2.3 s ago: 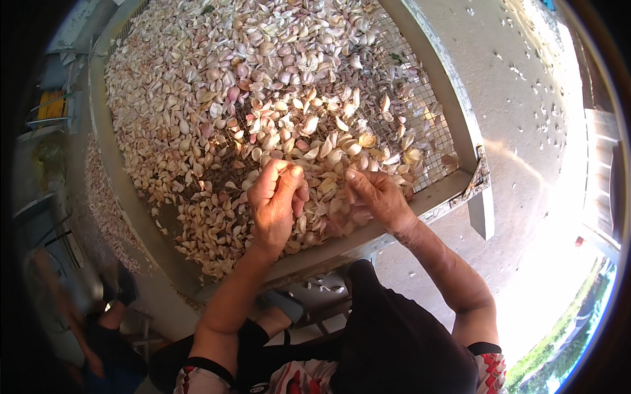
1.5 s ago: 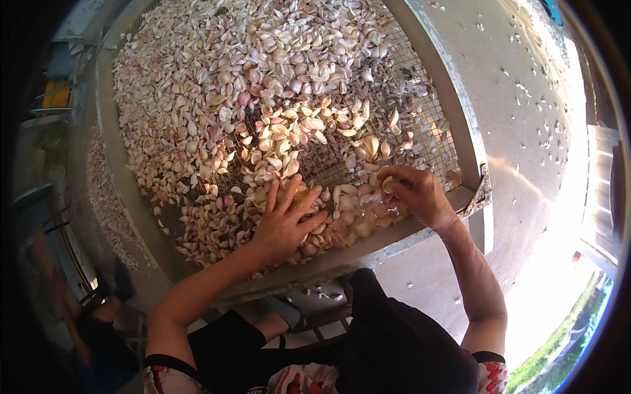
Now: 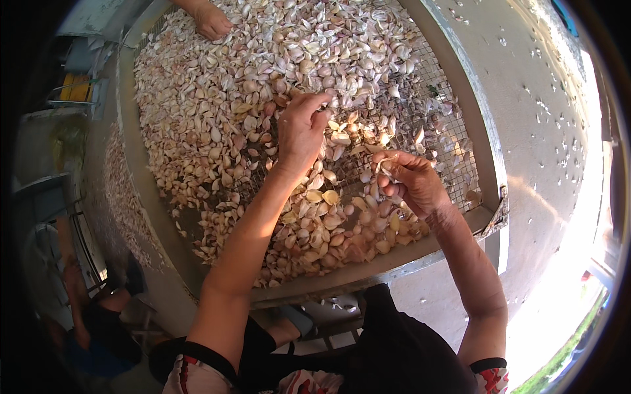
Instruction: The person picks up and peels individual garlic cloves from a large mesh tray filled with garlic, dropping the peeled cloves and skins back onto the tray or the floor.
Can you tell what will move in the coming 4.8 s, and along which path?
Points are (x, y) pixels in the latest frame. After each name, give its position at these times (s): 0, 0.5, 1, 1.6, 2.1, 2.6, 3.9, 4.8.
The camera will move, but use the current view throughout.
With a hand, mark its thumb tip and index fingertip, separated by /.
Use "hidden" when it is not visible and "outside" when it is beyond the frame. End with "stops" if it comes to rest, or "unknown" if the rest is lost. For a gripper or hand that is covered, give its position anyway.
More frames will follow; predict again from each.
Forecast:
papery garlic piece: (381, 165) (393, 160) hidden hidden hidden hidden hidden hidden
pale garlic clove: hidden hidden (347, 139) (338, 189) (350, 196) (340, 185) hidden hidden
left hand: (330, 112)/(333, 98) (356, 115)/(363, 99) (341, 144)/(349, 128) (333, 198)/(341, 175) (340, 199)/(347, 185) (330, 193)/(342, 167) (260, 179)/(254, 146) (300, 145)/(304, 131)
right hand: (387, 159)/(377, 159) (395, 156)/(382, 143) (484, 116)/(463, 100) (346, 195)/(338, 182) (353, 201)/(348, 198) (361, 192)/(352, 185) (360, 197)/(348, 177) (368, 208)/(368, 197)

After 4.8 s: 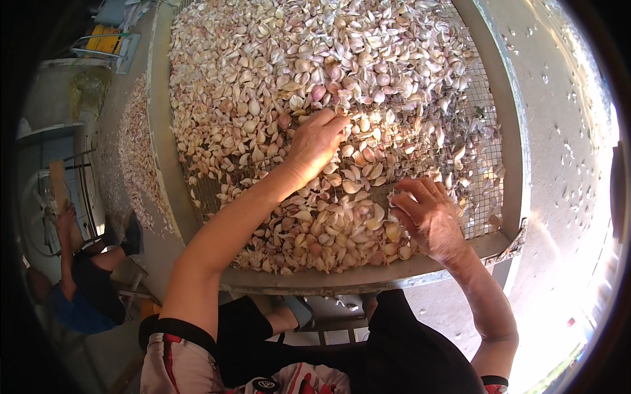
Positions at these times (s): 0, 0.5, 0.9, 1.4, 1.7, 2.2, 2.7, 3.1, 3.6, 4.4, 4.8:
pinkish garlic clove: hidden hidden (380, 221) (393, 226) hidden hidden hidden hidden hidden hidden hidden
white garlic clove: hidden hidden hidden hidden hidden hidden hidden (381, 152) (402, 199) (392, 141) (379, 172)
cream garlic clove: hidden hidden hidden hidden hidden hidden hidden hidden hidden (415, 148) (406, 177)
left hand: (339, 135)/(347, 122) (341, 141)/(352, 132) (369, 218)/(378, 212) (385, 236)/(384, 223) (349, 139)/(337, 97) (380, 138)/(377, 92) (375, 140)/(379, 135) (377, 165)/(379, 156) (393, 193)/(388, 202) (385, 141)/(391, 134) (379, 178)/(380, 166)
right hand: (398, 212)/(400, 201) (391, 217)/(391, 211) (384, 225)/(388, 216) (402, 206)/(388, 213) (507, 160)/(493, 163) (531, 140)/(534, 129) (397, 157)/(389, 126) (414, 154)/(414, 126) (411, 208)/(409, 199) (411, 153)/(406, 139) (385, 183)/(387, 171)

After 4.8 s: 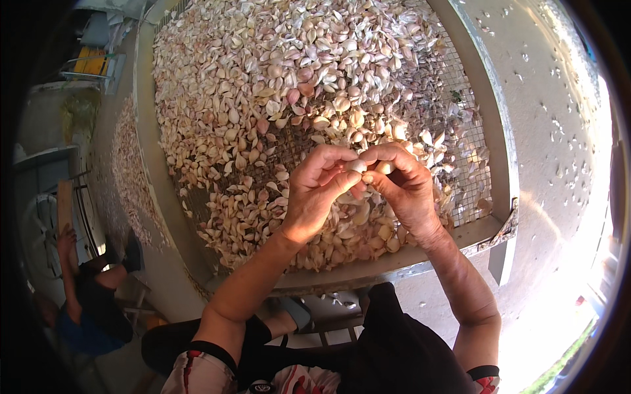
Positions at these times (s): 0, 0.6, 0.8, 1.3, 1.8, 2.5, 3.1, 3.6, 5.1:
white garlic clove: (356, 165) (367, 172) hidden hidden hidden hidden hidden hidden hidden
left hand: (356, 171)/(357, 159) (362, 183)/(362, 158) (368, 183)/(362, 176) (312, 211)/(306, 209) (312, 211)/(305, 201) (357, 218)/(354, 207) (350, 203)/(360, 210) (375, 196)/(371, 188) (178, 305)/(162, 300)
right hand: (364, 176)/(364, 164) (382, 177)/(370, 159) (393, 178)/(380, 168) (344, 192)/(346, 184) (321, 212)/(340, 222) (373, 212)/(382, 215) (373, 216)/(384, 221) (394, 184)/(387, 179) (181, 278)/(184, 281)

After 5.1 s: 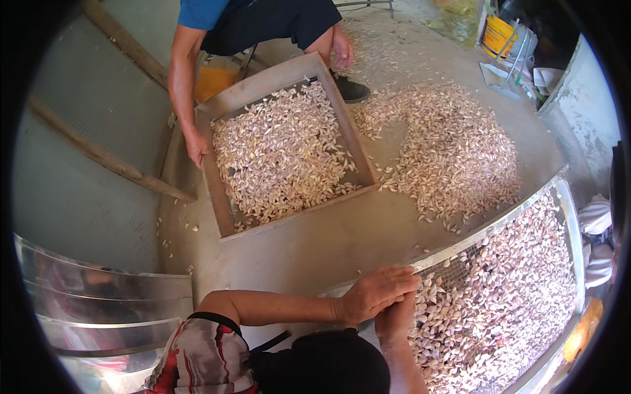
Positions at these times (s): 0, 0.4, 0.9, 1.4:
left hand: (401, 299)/(416, 284) (306, 180)/(294, 159) (320, 164)/(303, 146) (271, 186)/(264, 164)
right hand: (414, 281)/(397, 271) (373, 254)/(379, 260) (379, 260)/(385, 268) (382, 257)/(386, 266)

